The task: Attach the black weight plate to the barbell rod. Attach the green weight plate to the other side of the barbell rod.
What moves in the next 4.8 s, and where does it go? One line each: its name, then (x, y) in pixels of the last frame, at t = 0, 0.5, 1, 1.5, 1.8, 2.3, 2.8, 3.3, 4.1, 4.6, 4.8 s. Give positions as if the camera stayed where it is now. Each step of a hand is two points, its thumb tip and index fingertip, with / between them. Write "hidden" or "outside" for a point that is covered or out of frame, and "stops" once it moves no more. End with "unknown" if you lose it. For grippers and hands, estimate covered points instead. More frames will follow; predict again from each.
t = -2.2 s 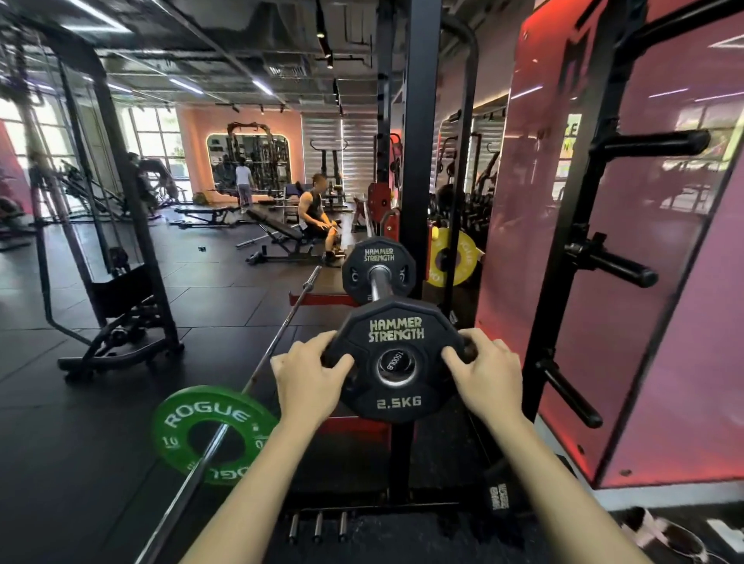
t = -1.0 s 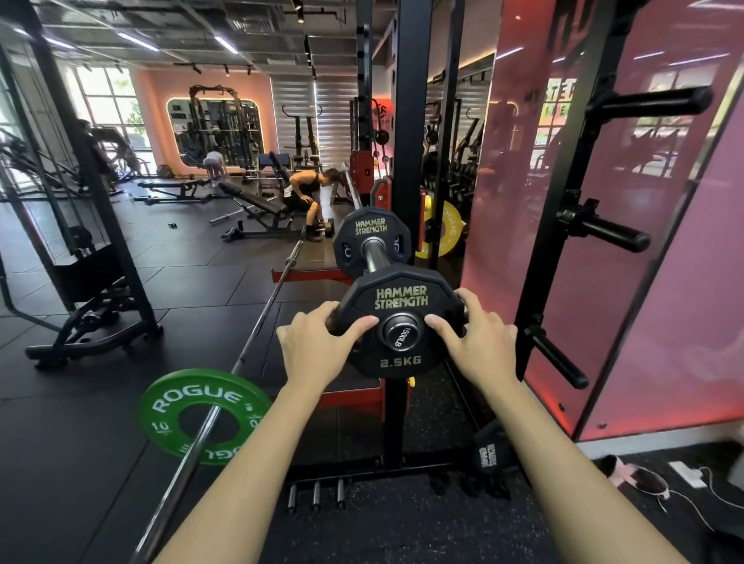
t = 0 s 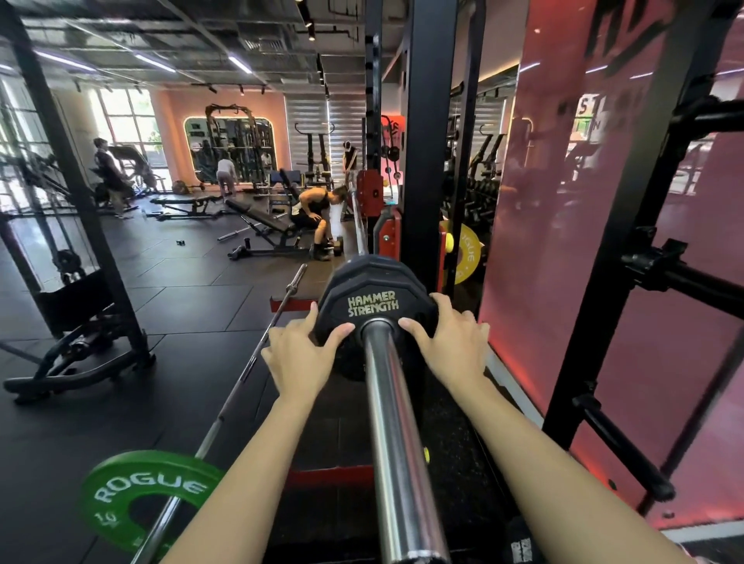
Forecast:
left hand: (347, 318)/(310, 298) (350, 307)/(304, 290) (351, 392)/(316, 357) outside/(312, 563) outside unknown
right hand: (405, 313)/(441, 287) (403, 307)/(447, 275) (434, 384)/(460, 344) outside/(546, 543) outside unknown

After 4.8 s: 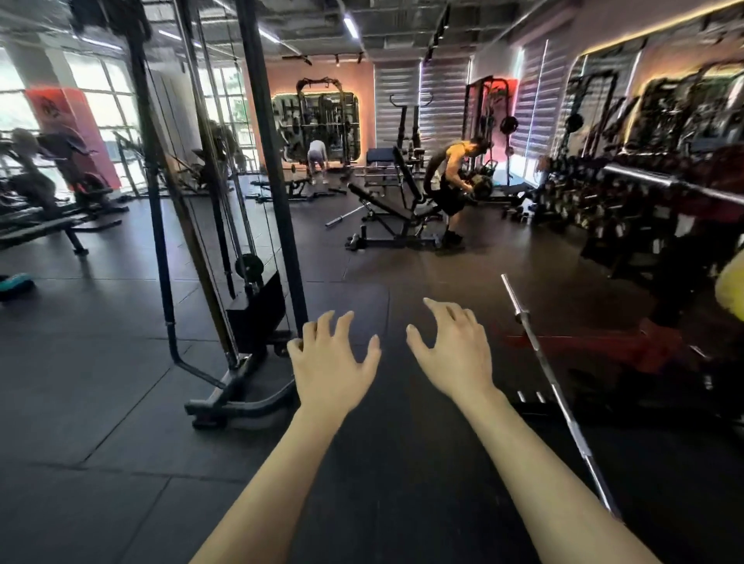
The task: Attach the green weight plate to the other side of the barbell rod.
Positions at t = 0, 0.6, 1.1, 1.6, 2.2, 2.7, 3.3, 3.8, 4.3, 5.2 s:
left hand: (372, 327)/(348, 307) (374, 215)/(364, 208) (410, 186)/(403, 184) (421, 174)/(415, 173) (479, 166)/(478, 164) (519, 160)/(519, 159) (578, 158)/(582, 158) (645, 157)/(652, 157) (724, 159)/(740, 160) outside
right hand: (411, 318)/(427, 292) (394, 220)/(403, 211) (426, 192)/(433, 185) (431, 177)/(438, 173) (486, 167)/(494, 165) (527, 163)/(535, 160) (585, 159)/(594, 158) (651, 159)/(662, 158) (725, 161)/(735, 163) outside

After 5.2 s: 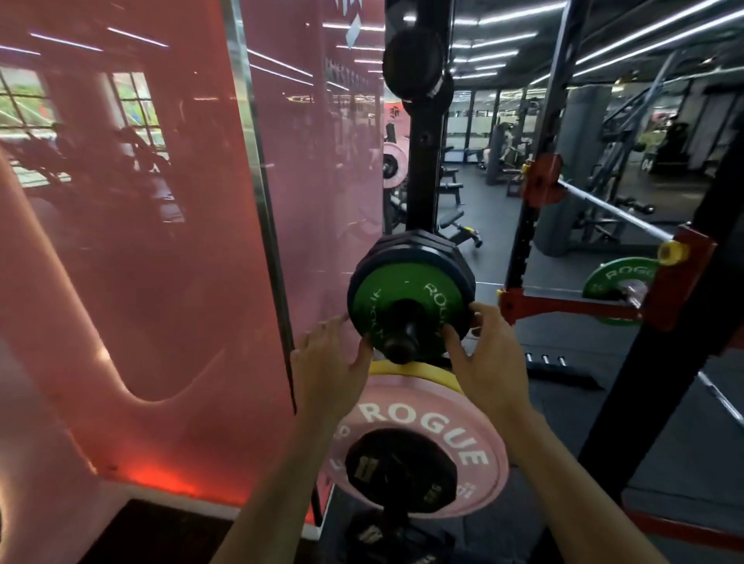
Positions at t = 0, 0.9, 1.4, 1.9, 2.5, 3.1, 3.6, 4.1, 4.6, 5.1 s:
small green weight plate: (408, 312) (405, 328) (404, 386) outside hidden outside outside outside outside outside
left hand: (371, 335)/(350, 317) (354, 317)/(354, 312) (347, 366)/(347, 361) outside/(705, 562) unknown
right hand: (447, 327)/(468, 308) (448, 337)/(459, 331) (451, 397)/(475, 393) outside unknown

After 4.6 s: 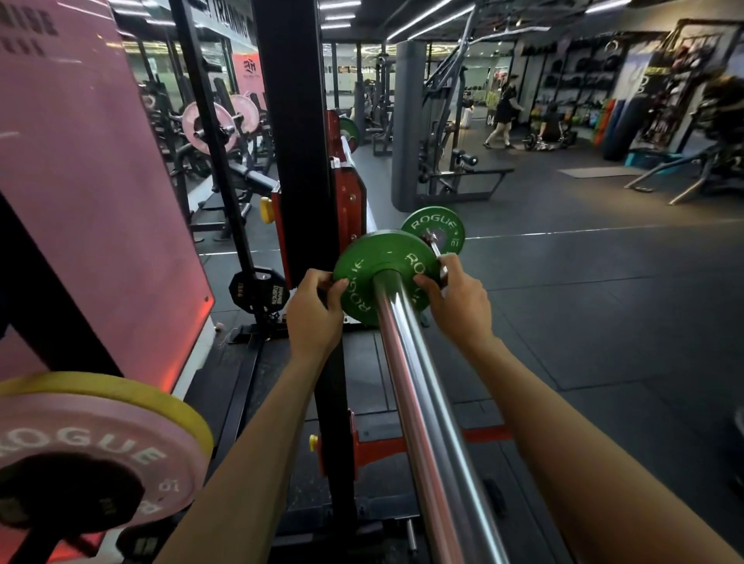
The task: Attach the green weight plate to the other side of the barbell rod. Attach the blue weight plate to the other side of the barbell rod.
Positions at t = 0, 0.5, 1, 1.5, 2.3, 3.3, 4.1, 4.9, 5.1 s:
left hand: (342, 277)/(336, 284) (341, 273)/(330, 272) (364, 393)/(342, 364) outside unknown
right hand: (419, 271)/(437, 265) (418, 264)/(437, 256) (491, 387)/(510, 347) outside unknown

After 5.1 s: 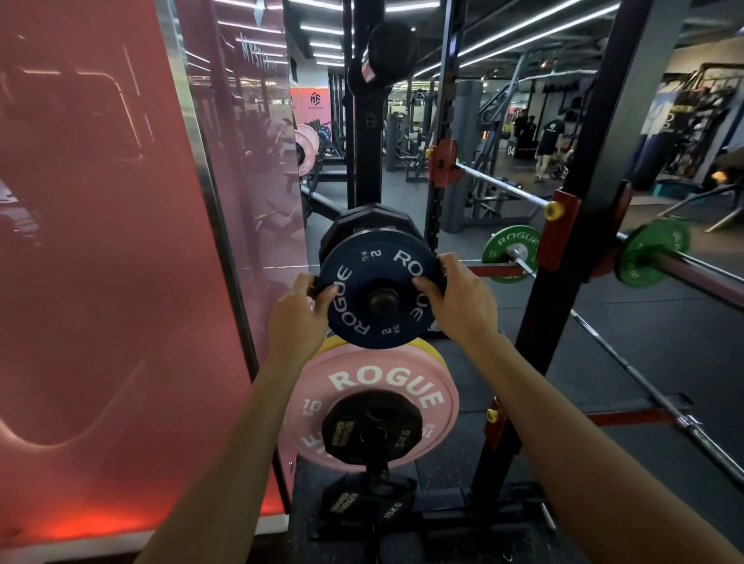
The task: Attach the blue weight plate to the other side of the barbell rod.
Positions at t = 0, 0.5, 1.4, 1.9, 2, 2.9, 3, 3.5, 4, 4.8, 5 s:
blue weight plate: (380, 291) (428, 330) outside outside outside outside outside outside (678, 278) (647, 257) (642, 256)
left hand: (333, 286)/(321, 284) (377, 314)/(362, 309) outside outside outside outside outside outside (699, 274)/(650, 253) (672, 262)/(621, 242) (693, 271)/(646, 250)
right hand: (418, 275)/(438, 269) (490, 324)/(511, 316) outside outside outside outside outside outside (739, 271)/outside (709, 259)/(719, 244) (743, 266)/(743, 251)

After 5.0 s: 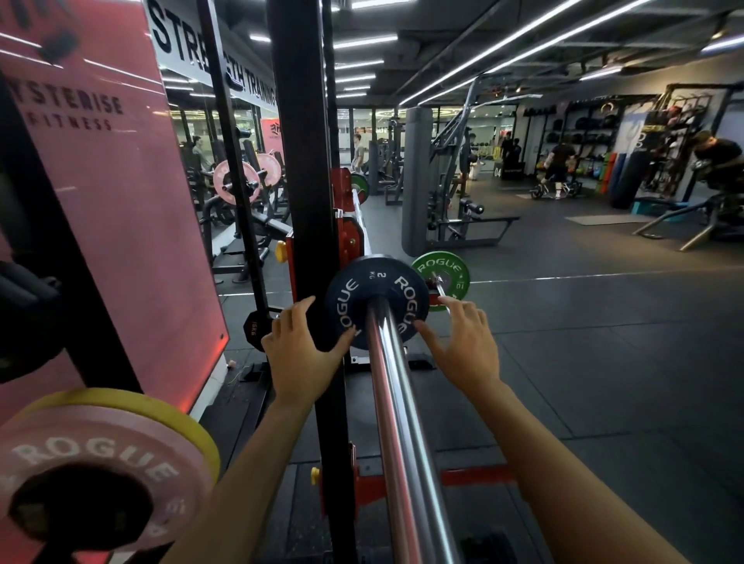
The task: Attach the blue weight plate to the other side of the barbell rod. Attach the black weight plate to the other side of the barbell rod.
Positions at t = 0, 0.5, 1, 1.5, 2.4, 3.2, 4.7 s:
black 2.5 kg weight plate: (16, 323) (16, 323) (16, 323) (16, 323) (16, 323) (7, 317) outside
left hand: (352, 328)/(314, 301) (365, 472)/(338, 420) outside unknown
right hand: (419, 320)/(443, 299) (483, 450)/(503, 399) outside unknown

